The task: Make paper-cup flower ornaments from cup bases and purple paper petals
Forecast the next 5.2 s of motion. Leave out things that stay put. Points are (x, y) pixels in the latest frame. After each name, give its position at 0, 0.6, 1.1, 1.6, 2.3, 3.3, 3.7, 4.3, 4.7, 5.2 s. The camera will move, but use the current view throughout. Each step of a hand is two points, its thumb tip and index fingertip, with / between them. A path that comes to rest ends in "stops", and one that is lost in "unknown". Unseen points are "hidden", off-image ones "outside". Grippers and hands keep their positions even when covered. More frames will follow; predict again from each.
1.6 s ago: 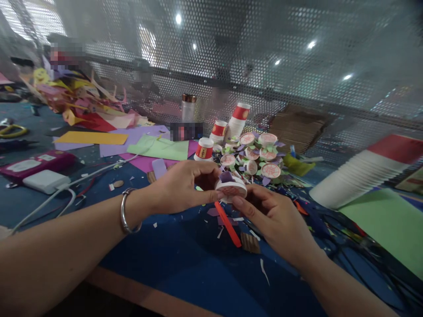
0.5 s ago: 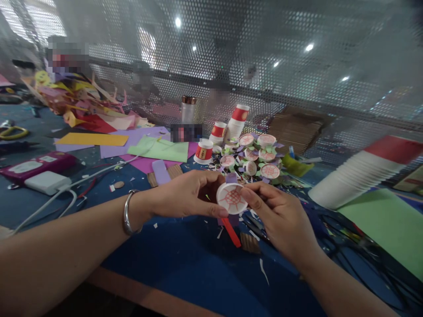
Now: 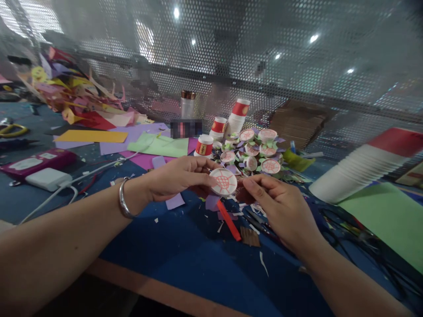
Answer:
round white cup base with red pattern: (223, 182) (215, 181) (212, 179) (210, 209) stops
orange-red marker pen: (229, 220) (228, 218) (221, 225) (244, 197) (227, 201) (226, 202) (223, 200) (221, 205) (225, 208) (220, 197)
left hand: (221, 185)/(227, 175) (212, 183)/(217, 173) (208, 178)/(214, 175) (208, 204)/(214, 197) (207, 229)/(210, 201) (206, 227)/(208, 203) (203, 224)/(208, 202) (206, 229)/(208, 203) stops
right hand: (244, 179)/(238, 188) (235, 217)/(221, 218) (229, 224)/(223, 224) (242, 199)/(240, 201) (229, 207)/(222, 199) (228, 199)/(224, 201) (228, 206)/(219, 198) (226, 211)/(214, 203) (228, 212)/(220, 209) (219, 195)/(224, 208)

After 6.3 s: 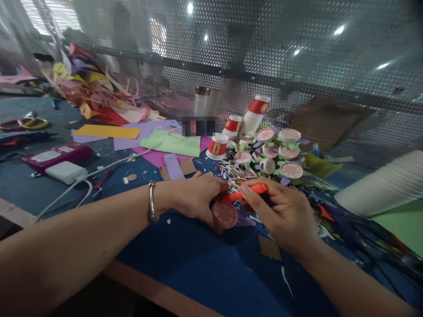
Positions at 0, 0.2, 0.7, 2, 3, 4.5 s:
orange-red marker pen: (243, 194) (242, 196) (246, 197) (248, 197) (250, 198) (255, 198)
right hand: (243, 190)/(238, 194) (244, 193)/(237, 197) (245, 193)/(241, 198) (248, 191)/(244, 197) (248, 193)/(245, 199) (253, 192)/(252, 204)

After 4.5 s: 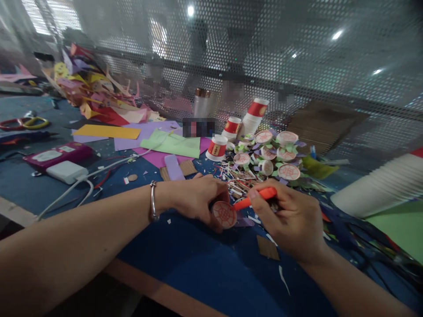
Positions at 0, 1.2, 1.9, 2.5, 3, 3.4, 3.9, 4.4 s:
orange-red marker pen: (254, 199) (254, 201) (243, 204) (244, 205) (242, 206) (247, 205) (244, 207) (262, 192)
right hand: (252, 193)/(251, 204) (252, 193)/(251, 204) (242, 199)/(239, 206) (241, 200)/(239, 207) (240, 202)/(238, 209) (244, 199)/(240, 207) (243, 202)/(241, 213) (264, 186)/(257, 188)

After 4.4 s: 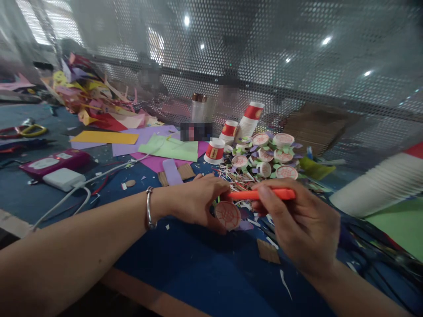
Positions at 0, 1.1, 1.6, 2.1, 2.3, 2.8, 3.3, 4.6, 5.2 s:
round white cup base with red pattern: (227, 216) (236, 185) (227, 179) (222, 175) (222, 175) (222, 178) (222, 180) (223, 178) (224, 182)
orange-red marker pen: (259, 195) (260, 171) (272, 175) (265, 189) stops
left hand: (226, 235)/(224, 205) (252, 208)/(236, 174) (231, 173)/(229, 171) (224, 168)/(216, 164) (226, 169)/(217, 164) (228, 171)/(216, 167) (226, 172)/(217, 169) (226, 173)/(221, 167) (228, 176)/(223, 171)
right hand: (261, 189)/(254, 191) (250, 185)/(254, 168) (267, 180)/(264, 169) (260, 188)/(256, 181) stops

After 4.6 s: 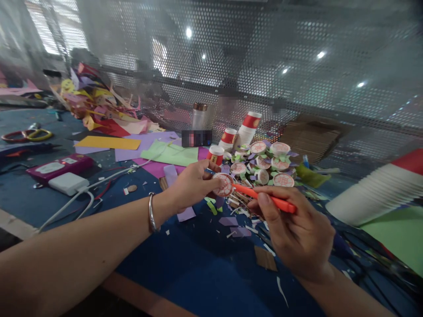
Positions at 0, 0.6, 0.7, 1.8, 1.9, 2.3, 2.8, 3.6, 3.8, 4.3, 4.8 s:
round white cup base with red pattern: (222, 185) (223, 189) (223, 190) (224, 187) (224, 187) (225, 190) (225, 190) (226, 190) (226, 191) (225, 208) (228, 257)
orange-red marker pen: (264, 198) (262, 197) (261, 197) (265, 199) (266, 199) (265, 199) (267, 200) (264, 200) (263, 201) (267, 197) (257, 194)
right hand: (259, 197)/(255, 190) (258, 198)/(253, 191) (258, 197)/(253, 191) (260, 199)/(254, 192) (261, 199)/(255, 192) (260, 199)/(253, 193) (261, 200)/(256, 193) (260, 200)/(254, 194) (258, 201)/(252, 193) (263, 199)/(255, 190) (253, 197)/(246, 190)

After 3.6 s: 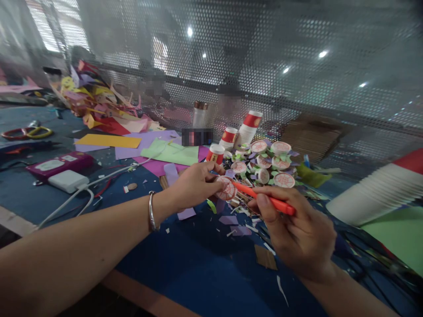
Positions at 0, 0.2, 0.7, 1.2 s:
round white cup base with red pattern: (226, 188) (227, 189) (225, 207) (228, 256)
orange-red marker pen: (264, 198) (263, 199) (267, 196) (257, 193)
left hand: (229, 184)/(225, 179) (229, 184)/(225, 183) (234, 202)/(233, 199) (247, 255)/(248, 235)
right hand: (261, 199)/(254, 192) (259, 199)/(253, 192) (264, 198)/(256, 189) (253, 196)/(247, 188)

